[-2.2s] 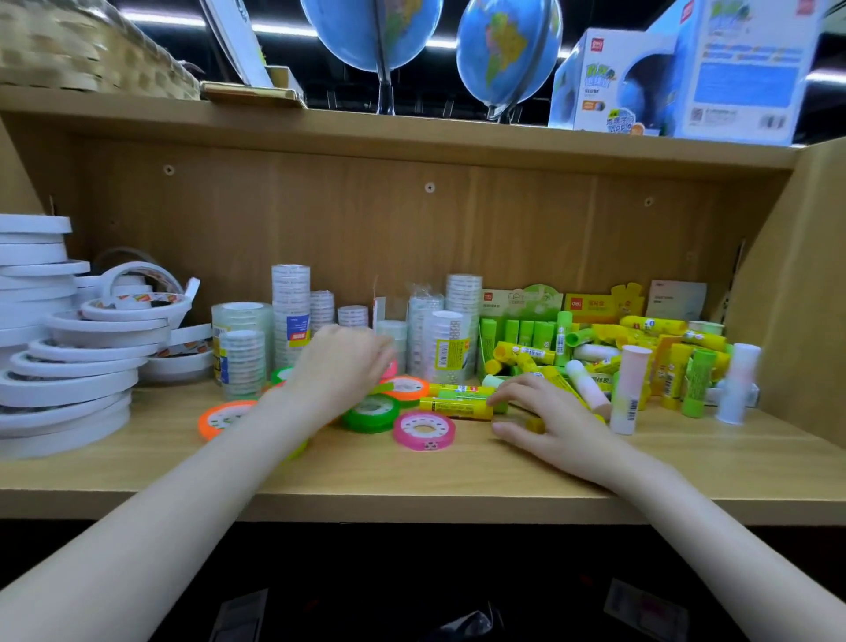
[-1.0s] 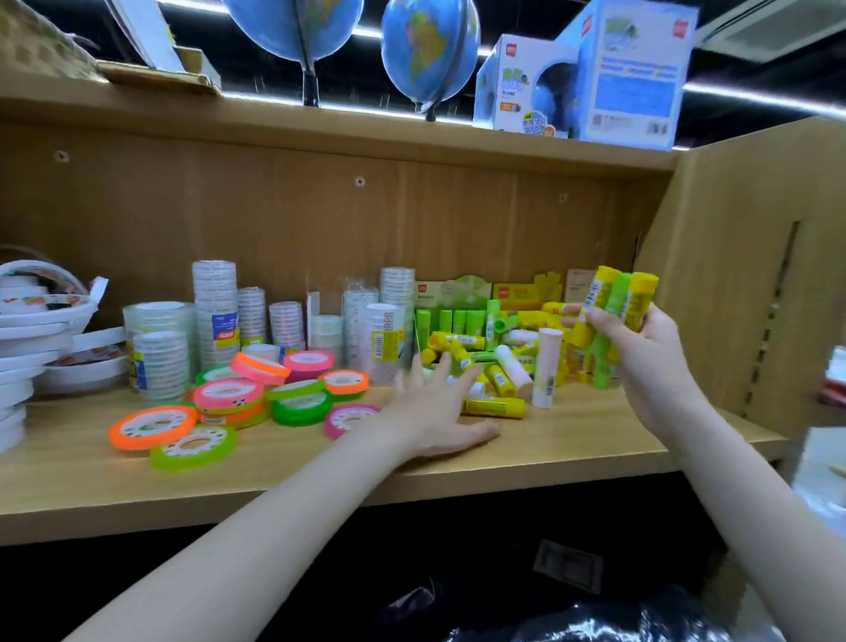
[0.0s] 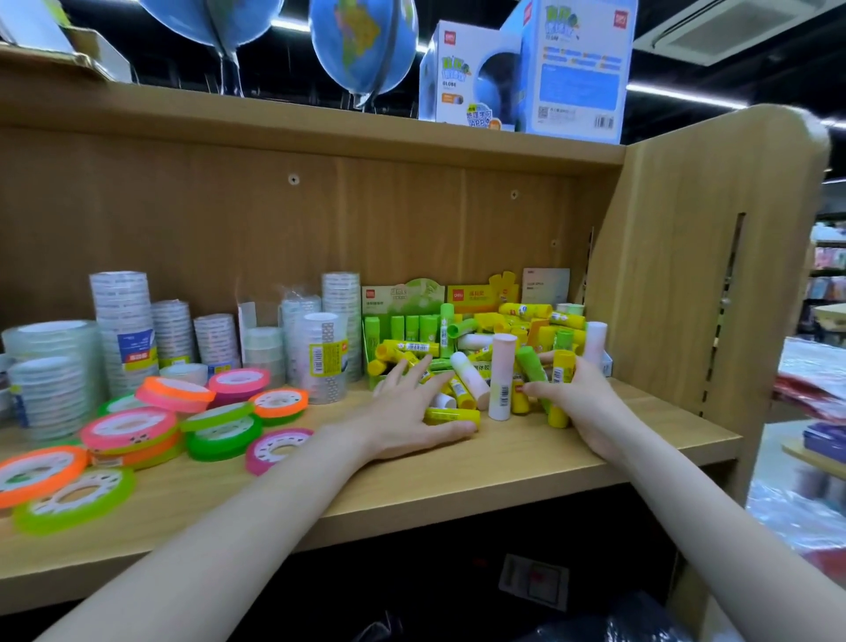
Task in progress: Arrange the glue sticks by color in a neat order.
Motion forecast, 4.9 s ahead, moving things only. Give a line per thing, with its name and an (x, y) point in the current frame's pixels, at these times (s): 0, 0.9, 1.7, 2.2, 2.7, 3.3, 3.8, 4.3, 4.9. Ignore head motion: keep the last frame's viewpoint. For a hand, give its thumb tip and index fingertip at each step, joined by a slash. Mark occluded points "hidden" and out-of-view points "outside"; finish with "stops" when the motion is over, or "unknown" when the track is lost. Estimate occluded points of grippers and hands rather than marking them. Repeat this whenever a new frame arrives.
green glue stick: (534, 371) (544, 375) (557, 378) (545, 376) stops
pink and orange tape roll: (174, 394) (174, 394) (174, 394) (174, 394) (174, 394) (174, 394) (174, 394) (174, 394) (108, 395)
left hand: (469, 425)/(454, 366) (470, 424)/(452, 359) (469, 427)/(453, 377) (470, 425)/(452, 376) (470, 431)/(448, 375) (338, 460)/(331, 416) (312, 441)/(313, 419) (158, 469)/(168, 399) (137, 436)/(57, 396)
right hand: (516, 391)/(523, 366) (519, 377)/(523, 360) (535, 390)/(545, 364) (523, 385)/(544, 369) (546, 401)/(566, 364) (386, 438)/(377, 408) (391, 405)/(393, 391) (388, 396)/(388, 386) (194, 400)/(196, 368)

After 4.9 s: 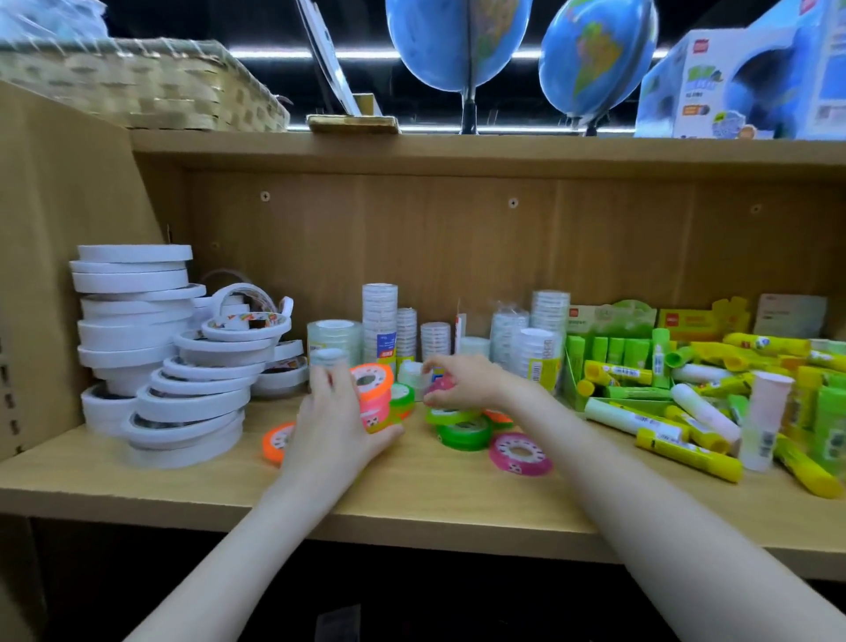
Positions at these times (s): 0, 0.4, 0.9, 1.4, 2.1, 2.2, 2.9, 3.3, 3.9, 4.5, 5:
yellow glue stick: (617, 373) (617, 373) (617, 373) (617, 373) (617, 373) (617, 373) (617, 373) (617, 373) (617, 373) (594, 371) (639, 372)
orange tape roll: (280, 443) (280, 443) (280, 443) (335, 427) (387, 402) (393, 399) (408, 393) (415, 388) (394, 398) stops
yellow-green tape roll: hidden hidden hidden (355, 467) hidden hidden hidden hidden (397, 375) stops
pink and orange tape roll: (371, 384) (384, 395) (399, 395) (362, 389) (376, 381) (386, 343) (415, 357) (405, 370) (400, 364) stops
green tape rolls: (461, 426) (461, 426) (461, 426) (470, 435) (480, 362) (466, 359) (456, 376) stops
magenta tape roll: (521, 453) (521, 453) (521, 453) (521, 453) (521, 453) (521, 453) (556, 461) (508, 454) (515, 454) (522, 454) (522, 454)
left hand: (403, 422)/(352, 381) (409, 433)/(367, 396) (418, 433)/(383, 399) (387, 429)/(359, 401) (389, 384)/(359, 392) (396, 348)/(368, 354) (418, 347)/(404, 335) (417, 370)/(412, 354) (603, 410)/(608, 383) (590, 405)/(587, 385) (579, 388)/(585, 374)
right hand: (427, 397)/(423, 369) (430, 405)/(439, 377) (414, 401)/(429, 388) (449, 459)/(455, 416) (455, 377)/(470, 363) (445, 372)/(458, 354) (537, 481)/(529, 450) (486, 455)/(495, 412) (759, 430)/(745, 413) (592, 386)/(581, 371) (622, 360)/(630, 366)

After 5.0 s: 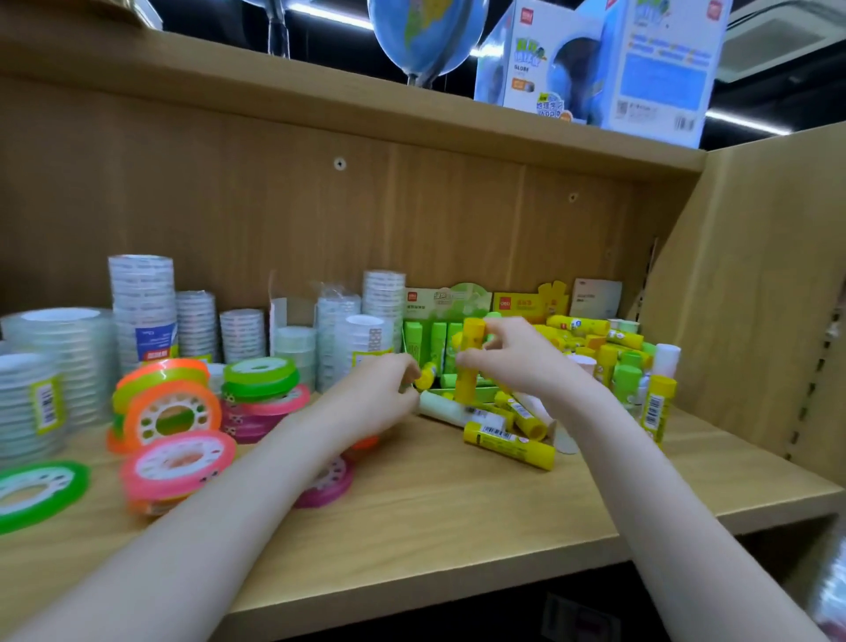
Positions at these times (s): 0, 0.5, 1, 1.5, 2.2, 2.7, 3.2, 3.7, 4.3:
yellow glue stick: (656, 409) (656, 409) (656, 409) (656, 409) (693, 414) (693, 392) stops
green glue stick: (625, 388) (625, 388) (625, 388) (625, 388) (625, 388) (625, 388) (627, 403) (632, 434) (710, 388)
yellow glue stick: (469, 360) (417, 428) (432, 430) (424, 426) (413, 421) stops
left hand: (412, 381)/(421, 364) (396, 359)/(401, 374) (444, 441)/(441, 406) (489, 425)/(475, 382) (597, 409)/(564, 339) (581, 412)/(577, 372) (582, 423)/(571, 395) (582, 422)/(570, 398) (544, 357)/(542, 360)
right hand: (453, 348)/(460, 354) (412, 443)/(414, 407) (483, 382)/(463, 374) (618, 353)/(593, 341) (674, 421)/(691, 418) (686, 403)/(699, 400) (605, 412)/(623, 391) (613, 439)/(634, 421) (667, 372)/(681, 402)

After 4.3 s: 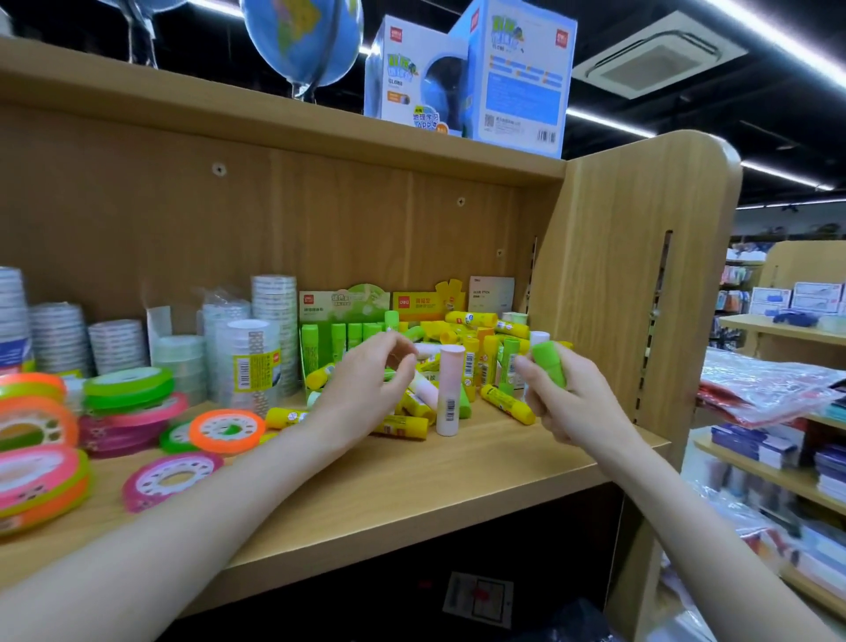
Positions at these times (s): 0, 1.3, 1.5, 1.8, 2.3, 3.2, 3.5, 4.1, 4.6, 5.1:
green glue stick: (547, 365) (351, 343) (328, 355) (334, 344) (344, 295) (332, 350) (335, 352) hidden hidden hidden
left hand: (416, 349)/(417, 352) (316, 398)/(328, 365) (321, 404)/(331, 381) (330, 407)/(332, 379) (329, 405)/(331, 393) (325, 399)/(323, 377) (323, 397)/(324, 377) (324, 395)/(324, 378) stops
right hand: (513, 354)/(524, 379) (347, 336)/(352, 340) (337, 336)/(337, 334) (331, 332)/(343, 312) (337, 296)/(329, 264) (330, 322)/(330, 320) (343, 322)/(332, 320) (336, 334)/(328, 311) (319, 341)/(326, 324) (379, 346)/(380, 332)

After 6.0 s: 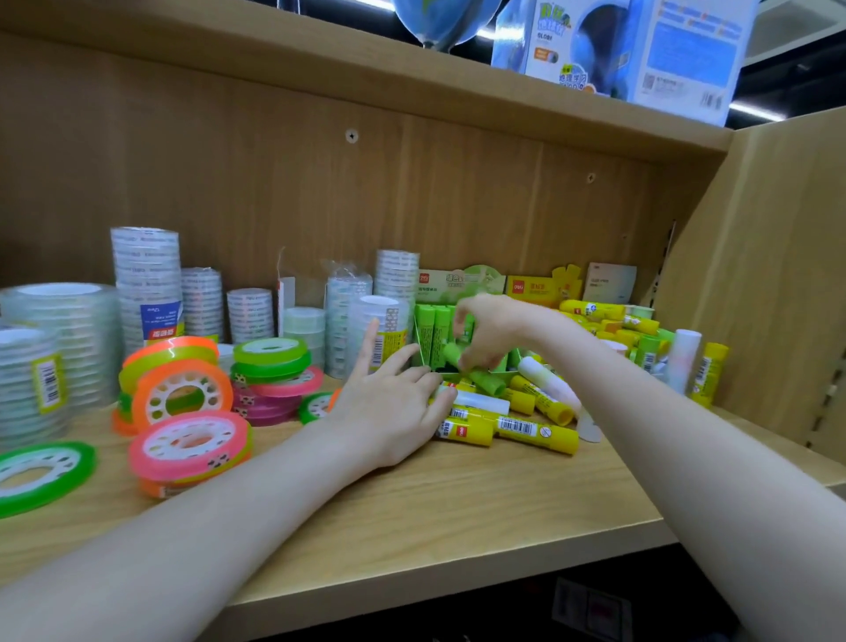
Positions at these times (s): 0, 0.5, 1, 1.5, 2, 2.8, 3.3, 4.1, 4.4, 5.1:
green glue stick: hidden hidden hidden (637, 359) (618, 412) (497, 289) (475, 335) stops
green glue stick: (473, 368) (462, 337) (483, 340) (483, 340) (483, 340) hidden hidden hidden hidden hidden
left hand: (456, 381)/(445, 368) (456, 381)/(443, 368) (452, 384)/(438, 377) (474, 392)/(456, 378) (488, 395)/(461, 387) (482, 392)/(468, 390) (469, 395)/(462, 380) (475, 391)/(462, 385) stops
right hand: (459, 363)/(456, 336) (460, 330)/(475, 307) (499, 305)/(478, 281) (605, 317)/(591, 309) (621, 422)/(611, 415) (501, 301)/(492, 255) (479, 313)/(486, 298) (478, 307)/(475, 304) (498, 307)/(478, 298) (617, 385)/(592, 354)

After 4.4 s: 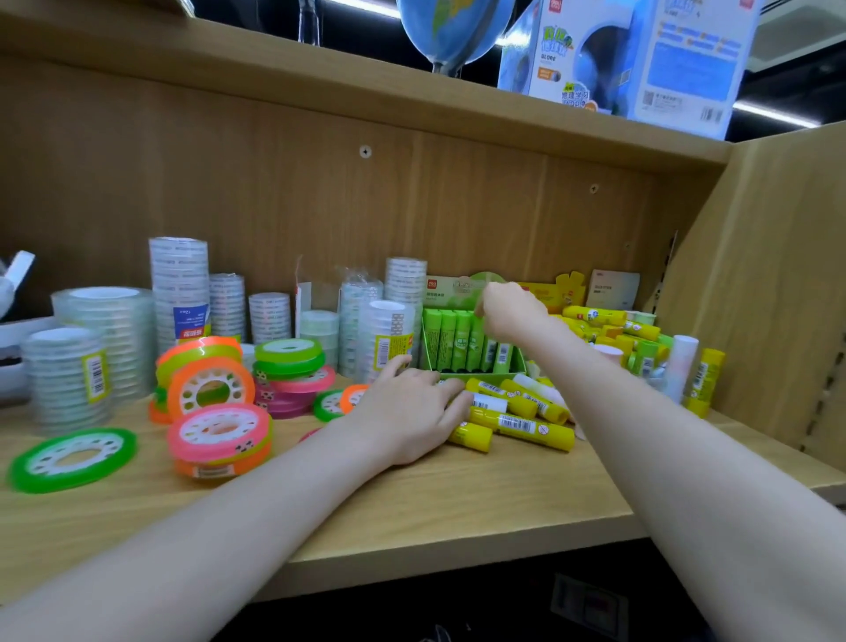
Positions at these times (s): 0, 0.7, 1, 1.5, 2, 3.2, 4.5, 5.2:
pale pink glue stick: (607, 357) (613, 394) (730, 383) (710, 385) stops
green glue stick: (642, 360) (642, 360) (642, 360) (642, 360) (663, 293) (435, 341) stops
left hand: (469, 392)/(466, 390) (473, 391)/(470, 389) (474, 390)/(471, 386) (481, 387)/(478, 376) (489, 390)/(474, 384) (478, 391)/(467, 381) (477, 390)/(466, 383) (484, 380)/(465, 398)
right hand: (503, 312)/(484, 304) (613, 388)/(590, 358) (736, 369)/(694, 345) (678, 333)/(686, 309) (642, 254)/(640, 250) (433, 333)/(439, 319) (452, 321)/(459, 314) (590, 305)/(561, 303)

